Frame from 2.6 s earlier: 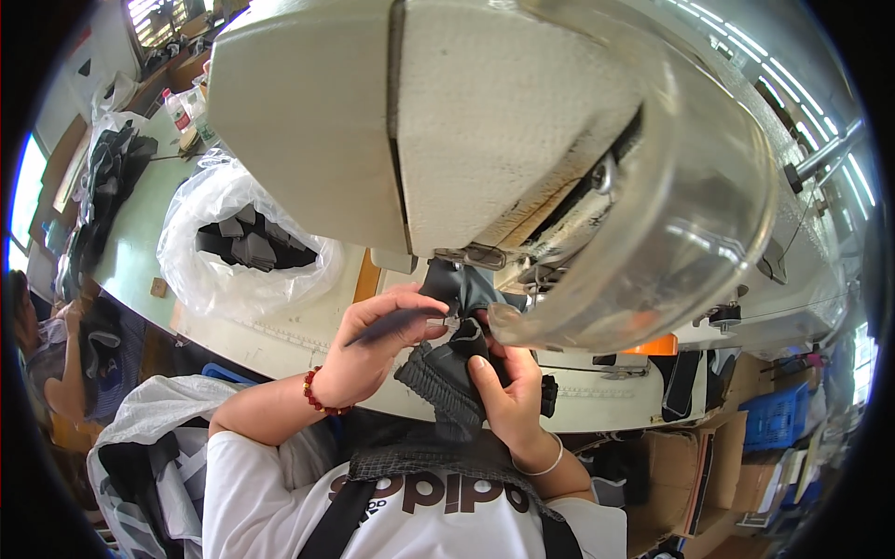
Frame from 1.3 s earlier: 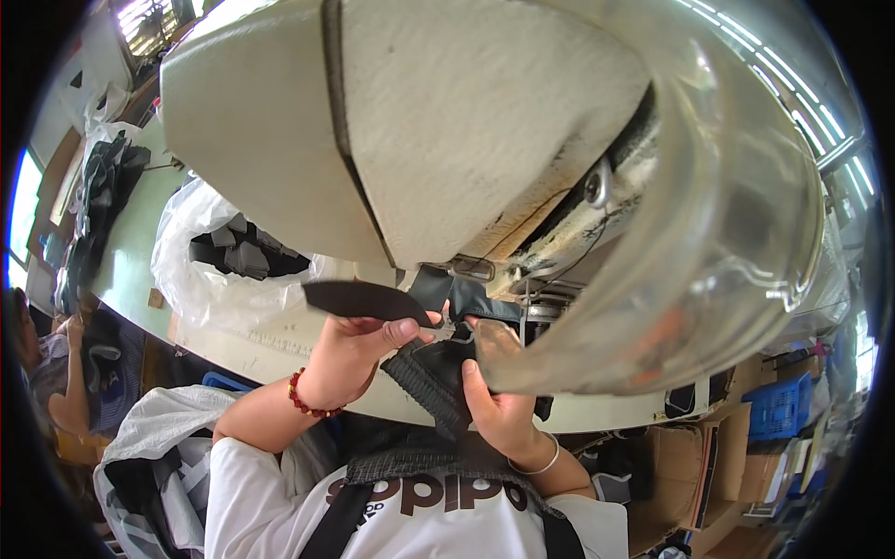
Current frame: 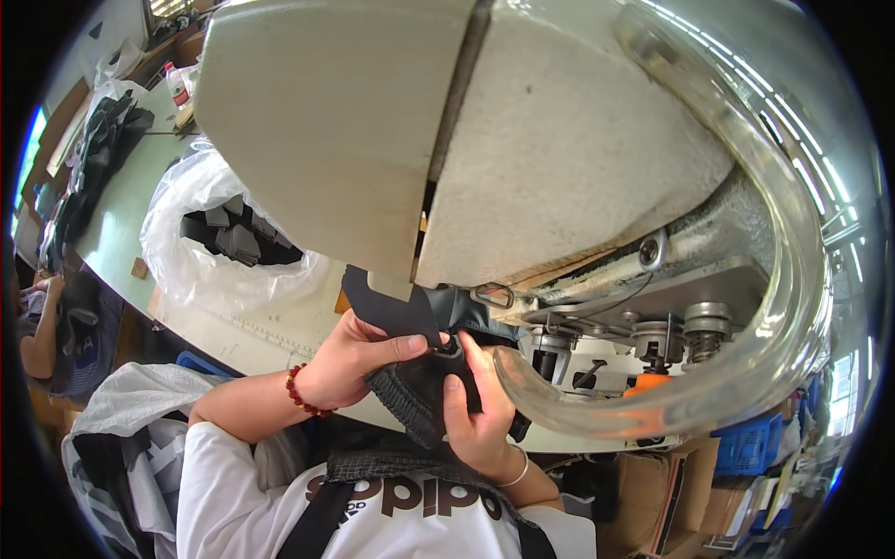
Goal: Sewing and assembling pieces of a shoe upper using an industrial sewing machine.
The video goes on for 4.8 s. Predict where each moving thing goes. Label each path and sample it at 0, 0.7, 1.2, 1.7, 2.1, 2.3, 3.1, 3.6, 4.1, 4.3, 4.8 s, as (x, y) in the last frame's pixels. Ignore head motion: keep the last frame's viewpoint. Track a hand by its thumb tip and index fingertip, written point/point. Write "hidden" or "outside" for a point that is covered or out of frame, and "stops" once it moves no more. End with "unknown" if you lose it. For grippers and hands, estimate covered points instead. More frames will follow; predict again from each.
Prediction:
left hand: (423, 342)/(438, 329) (425, 320)/(440, 304) (415, 309)/(430, 292) (409, 331)/(427, 309) (401, 339)/(423, 321) (407, 305)/(412, 291) (400, 304)/(422, 300) (410, 318)/(417, 313) (422, 358)/(421, 334) (423, 353)/(423, 328) (417, 347)/(422, 323)
right hand: (452, 380)/(463, 335) (462, 356)/(473, 314) (464, 347)/(466, 314) (468, 346)/(467, 314) (487, 348)/(477, 326) (498, 337)/(469, 309) (463, 342)/(467, 313) (456, 341)/(465, 311) (462, 345)/(465, 310) (462, 343)/(462, 305) (467, 334)/(468, 296)

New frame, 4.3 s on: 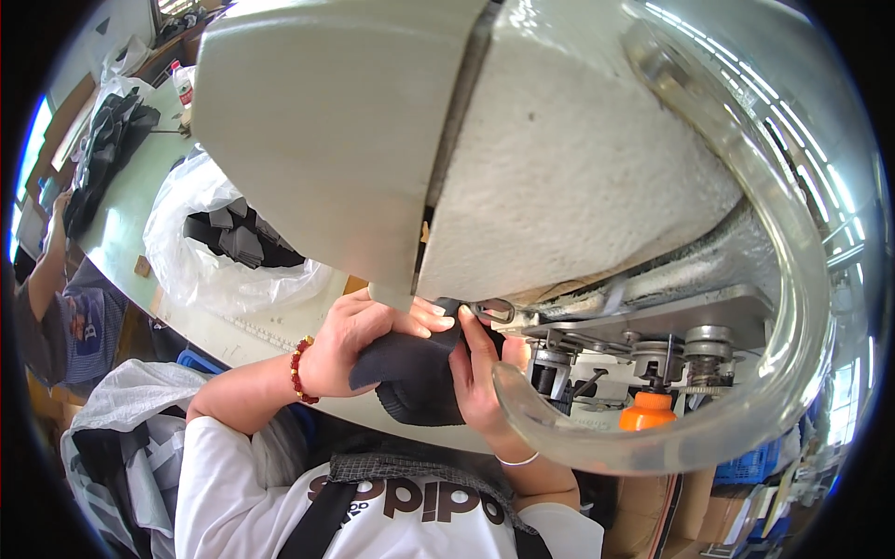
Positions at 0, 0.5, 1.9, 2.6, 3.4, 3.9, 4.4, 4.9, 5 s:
black fabric shoe upper with lining: (420, 366) (420, 362) (412, 347) (419, 349) (445, 366) (429, 351) (441, 366) stops
left hand: (422, 360)/(422, 335) (416, 353)/(422, 330) (404, 301)/(406, 293) (411, 301)/(422, 287) (408, 364)/(425, 343) (395, 291)/(414, 277) (426, 365)/(431, 342) (427, 353)/(432, 335) (431, 349)/(435, 331)
right hand: (462, 350)/(462, 313) (467, 341)/(468, 304) (424, 393)/(451, 320) (446, 407)/(454, 327) (488, 351)/(475, 307) (485, 359)/(477, 313) (490, 359)/(469, 316) (503, 343)/(486, 294) (501, 343)/(482, 298)

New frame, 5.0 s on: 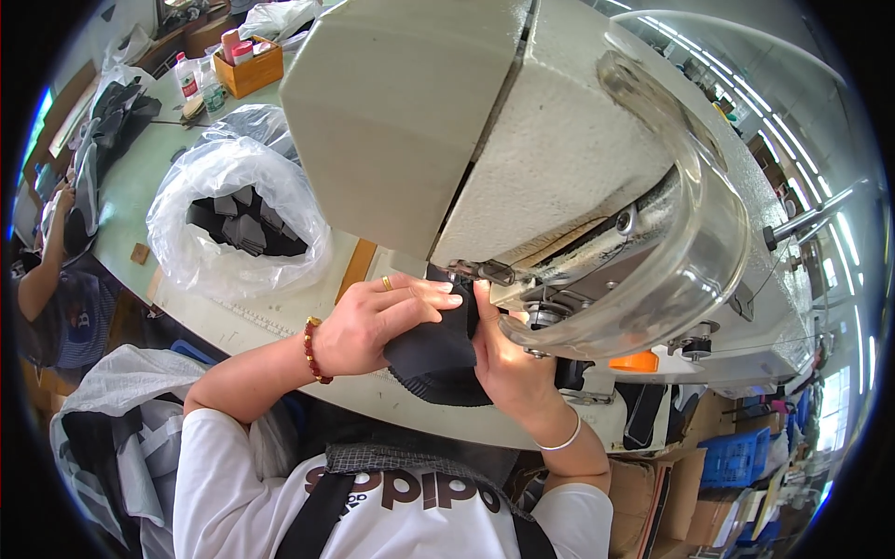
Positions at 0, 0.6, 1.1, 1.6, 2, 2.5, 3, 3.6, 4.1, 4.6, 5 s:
left hand: (429, 333)/(434, 314) (394, 276)/(407, 266) (388, 265)/(400, 255) (382, 264)/(400, 266) (426, 346)/(436, 321) (407, 292)/(410, 272) (411, 325)/(431, 308) (419, 286)/(426, 277) (416, 303)/(416, 291) (418, 325)/(433, 312) (419, 328)/(436, 313)
right hand: (494, 331)/(477, 286) (509, 324)/(479, 294) (509, 329)/(470, 293) (544, 314)/(504, 299) (518, 332)/(481, 308) (498, 341)/(473, 315) (495, 344)/(478, 328) (489, 360)/(480, 338) (483, 362)/(466, 314) (491, 359)/(466, 318) (497, 355)/(470, 321)

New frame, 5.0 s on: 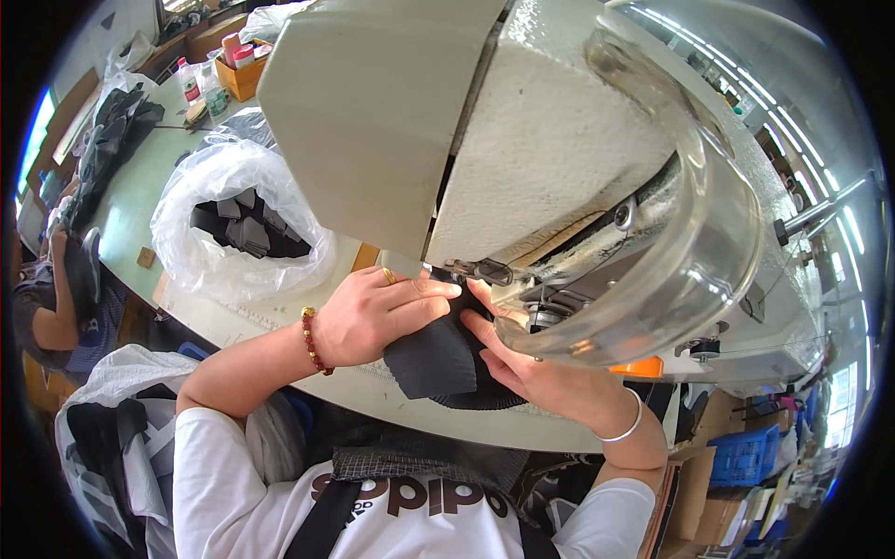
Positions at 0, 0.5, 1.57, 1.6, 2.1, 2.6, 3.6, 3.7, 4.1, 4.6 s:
black fabric shoe upper with lining: (445, 352) (441, 348) (438, 354) (438, 354) (435, 345) (435, 343) (435, 324) (435, 319) (445, 316) (446, 312)
left hand: (422, 328)/(438, 312) (420, 320)/(437, 301) (416, 319)/(436, 302) (416, 320)/(437, 303) (418, 314)/(444, 292) (414, 308)/(441, 288) (399, 314)/(439, 295) (402, 315)/(436, 296) (419, 270)/(427, 251) (389, 293)/(433, 290)
right hand: (501, 355)/(474, 320) (499, 346)/(477, 315) (504, 348)/(481, 324) (506, 349)/(482, 326) (503, 339)/(481, 319) (509, 320)/(482, 306) (417, 394)/(441, 326) (440, 368)/(445, 328) (458, 376)/(446, 334) (472, 379)/(452, 338)

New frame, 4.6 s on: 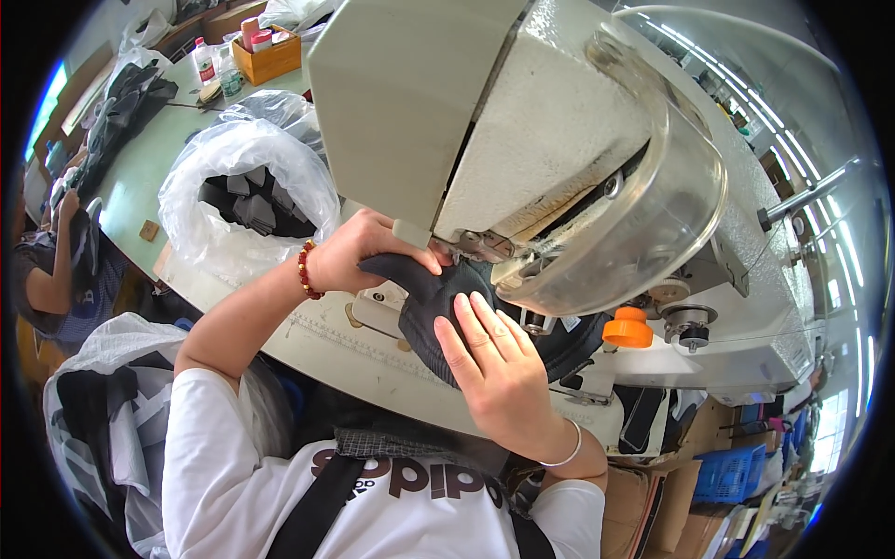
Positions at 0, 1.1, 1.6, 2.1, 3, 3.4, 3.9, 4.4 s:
left hand: (390, 274)/(434, 273) (412, 294)/(438, 276) (404, 284)/(430, 266) (416, 301)/(434, 275) (408, 321)/(427, 314) (397, 302)/(416, 289) (409, 321)/(419, 313) (409, 304)/(426, 294)
right hand: (466, 364)/(448, 321) (461, 331)/(455, 323) (467, 337)/(467, 338) (481, 338)/(473, 327) (459, 339)/(459, 334) (461, 336)/(459, 338) (456, 330)/(459, 337) (465, 314)/(458, 318)

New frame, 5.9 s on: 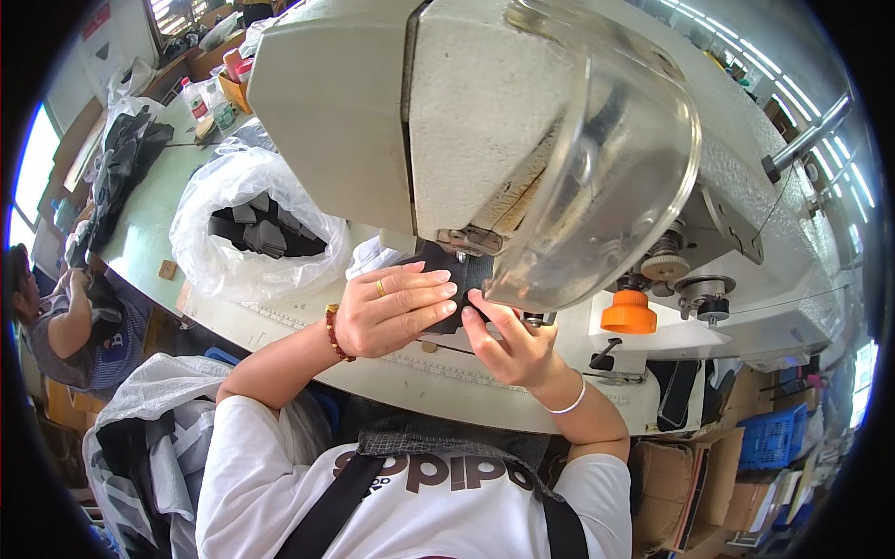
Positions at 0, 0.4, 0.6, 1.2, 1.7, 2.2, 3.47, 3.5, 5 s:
left hand: (431, 313)/(446, 302) (434, 315)/(449, 301) (433, 316)/(449, 302) (437, 316)/(446, 304) (444, 304)/(449, 294) (438, 291)/(454, 278) (438, 299)/(449, 293) stops
right hand: (482, 316)/(473, 319) (481, 318)/(473, 317) (481, 317)/(473, 320) (488, 312)/(485, 320) (490, 309)/(490, 321) (489, 297)/(482, 285) (482, 308)/(481, 297) (482, 308)/(481, 295) (495, 301)/(478, 288)

